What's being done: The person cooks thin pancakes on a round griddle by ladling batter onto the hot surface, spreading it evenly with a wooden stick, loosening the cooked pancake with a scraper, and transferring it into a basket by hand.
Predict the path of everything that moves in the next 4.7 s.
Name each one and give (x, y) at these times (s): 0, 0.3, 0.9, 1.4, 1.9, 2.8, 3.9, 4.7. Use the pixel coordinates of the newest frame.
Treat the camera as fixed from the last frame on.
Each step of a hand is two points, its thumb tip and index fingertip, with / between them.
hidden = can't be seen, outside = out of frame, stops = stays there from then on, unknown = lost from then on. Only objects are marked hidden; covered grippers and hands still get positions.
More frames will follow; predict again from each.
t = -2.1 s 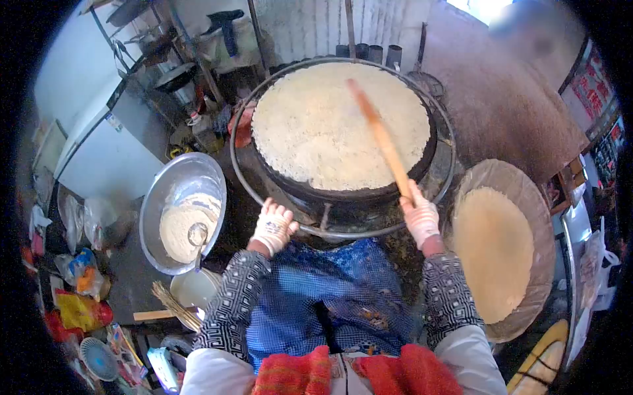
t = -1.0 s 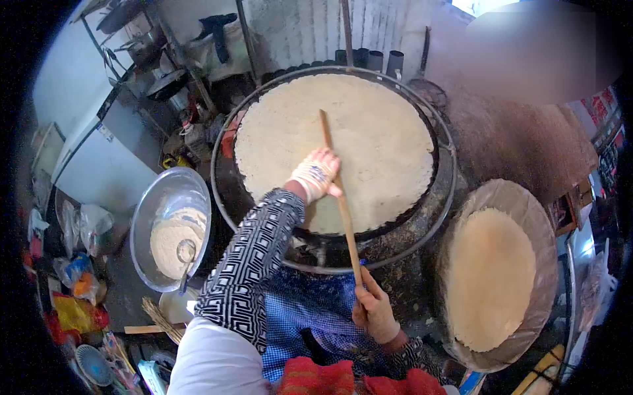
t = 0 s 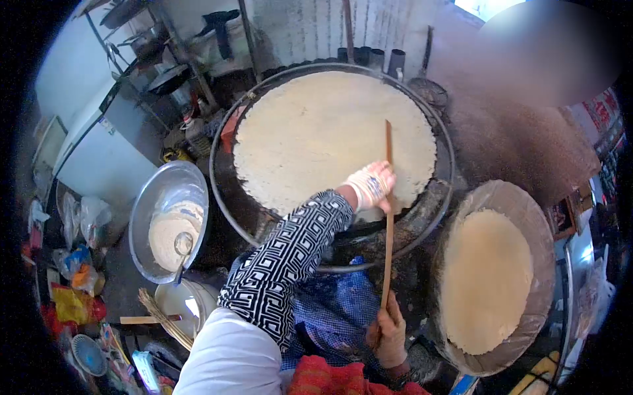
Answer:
long wooden spreading stick: (389, 225) (336, 194) (347, 244) (348, 244) (296, 271) (331, 289) (390, 259) (394, 239)
round rotating griddle with ring rail: (333, 158) (333, 158) (333, 158) (333, 158) (324, 178) (328, 181) (328, 181) (343, 183)
left hand: (385, 212)/(392, 175) (329, 178)/(327, 147) (339, 240)/(340, 196) (344, 235)/(336, 201) (274, 274)/(261, 250) (334, 311)/(334, 270) (386, 244)/(398, 216) (256, 261)/(251, 248)
right hand: (381, 313)/(387, 294) (359, 270)/(357, 254) (352, 332)/(366, 313) (379, 320)/(374, 305) (340, 345)/(346, 325) (358, 370)/(371, 352) (364, 334)/(375, 318) (393, 306)/(404, 288)

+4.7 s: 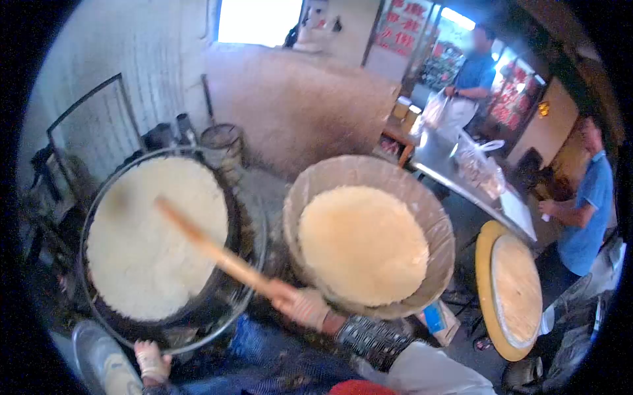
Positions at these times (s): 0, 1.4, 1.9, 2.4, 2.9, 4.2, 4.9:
blue scraper: (433, 317) (433, 317) (417, 328) (396, 340) (369, 353) (187, 334) (198, 329)
round rotating griddle with ring rail: (166, 245) (151, 260) stops
left hand: (168, 358)/(156, 349) (271, 386)/(260, 379) outside outside unknown
right hand: (276, 306)/(271, 287) (408, 340)/(423, 321) (436, 317)/(449, 306) (416, 345)/(416, 333) (371, 363)/(369, 353) (188, 336)/(172, 331) (198, 329)/(189, 329)

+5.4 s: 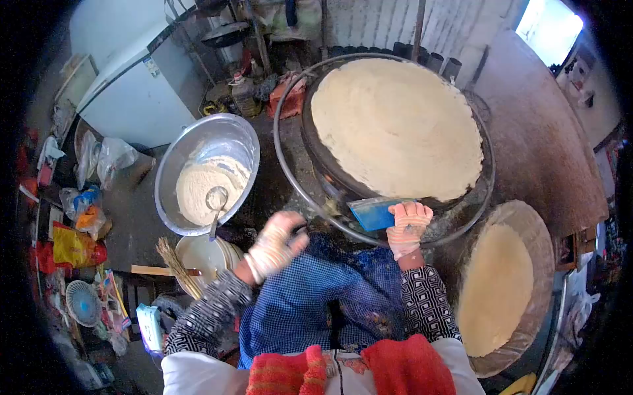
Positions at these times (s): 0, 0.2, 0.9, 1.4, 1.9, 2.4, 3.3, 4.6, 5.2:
blue scraper: (378, 213) (373, 211) (374, 214) (371, 210) (331, 179) (324, 162) (322, 159) (349, 157) (355, 159)
large thin pancake: (397, 129) (397, 129) (397, 129) (397, 129) (393, 128) (396, 128) (393, 127) (417, 141) (413, 155)
left hand: (305, 242)/(303, 221) (257, 184)/(251, 168) (314, 215)/(308, 217) (333, 273)/(327, 250) (310, 258)/(298, 236) (311, 260)/(298, 236) (369, 279)/(367, 276) (298, 274)/(292, 258) (279, 220)/(275, 207)
right hand: (392, 213)/(392, 211) (392, 212)/(392, 210) (392, 213)/(395, 214) (390, 210)/(388, 205) (356, 188)/(350, 178) (351, 173)/(344, 163) (346, 173)/(343, 163) (363, 168)/(364, 157) (365, 168)/(366, 161)

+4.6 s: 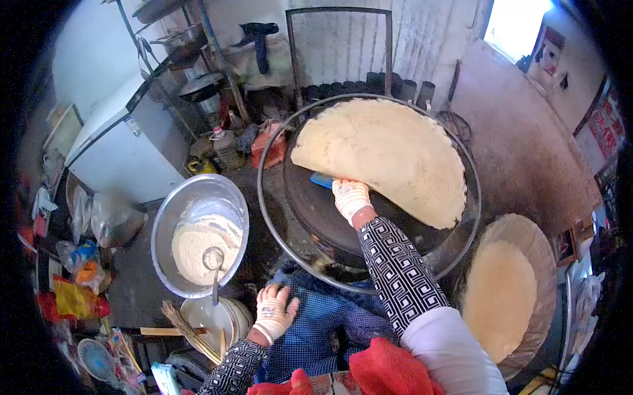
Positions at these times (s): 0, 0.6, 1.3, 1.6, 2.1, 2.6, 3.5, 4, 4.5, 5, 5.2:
blue scraper: (323, 181) (329, 180) (342, 179) (355, 178) (393, 295) outside outside stops
large thin pancake: (386, 154) (385, 168) (403, 184) (406, 186) (366, 163) (363, 146) (335, 169) (334, 176) (360, 201) (546, 281) (580, 293)
left hand: (299, 303)/(290, 288) (269, 252)/(263, 241) (365, 347)/(365, 329) (324, 338)/(313, 315) (291, 326)/(281, 301) (268, 318)/(261, 293) (290, 192)/(276, 167) (311, 195)/(298, 176) (347, 309)/(356, 280) (272, 335)/(269, 320) (272, 332)/(269, 317)
right hand: (340, 190)/(339, 180) (342, 190)/(342, 184) (353, 190)/(354, 186) (366, 185)/(368, 182) (418, 196)/(420, 195) outside outside (393, 298)/(394, 287) (425, 264)/(421, 257) (616, 222)/(619, 222) (608, 230)/(609, 228)

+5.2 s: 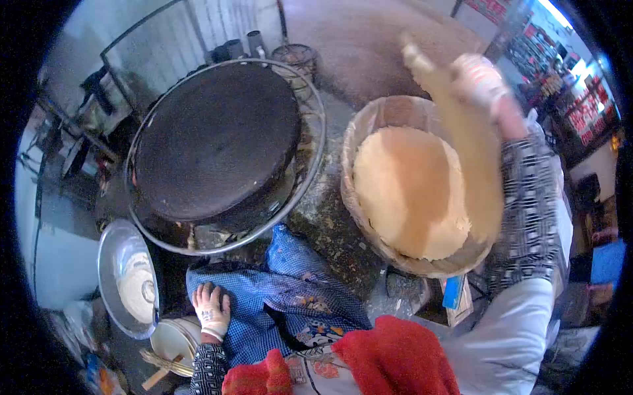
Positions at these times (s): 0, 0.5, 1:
large thin pancake: (469, 148) (418, 188) (418, 188)
left hand: (225, 298)/(217, 289) (222, 308)/(215, 299) (248, 319)/(238, 309)
right hand: (454, 86)/(459, 83) (377, 210)/(376, 210) (352, 199)/(357, 198)

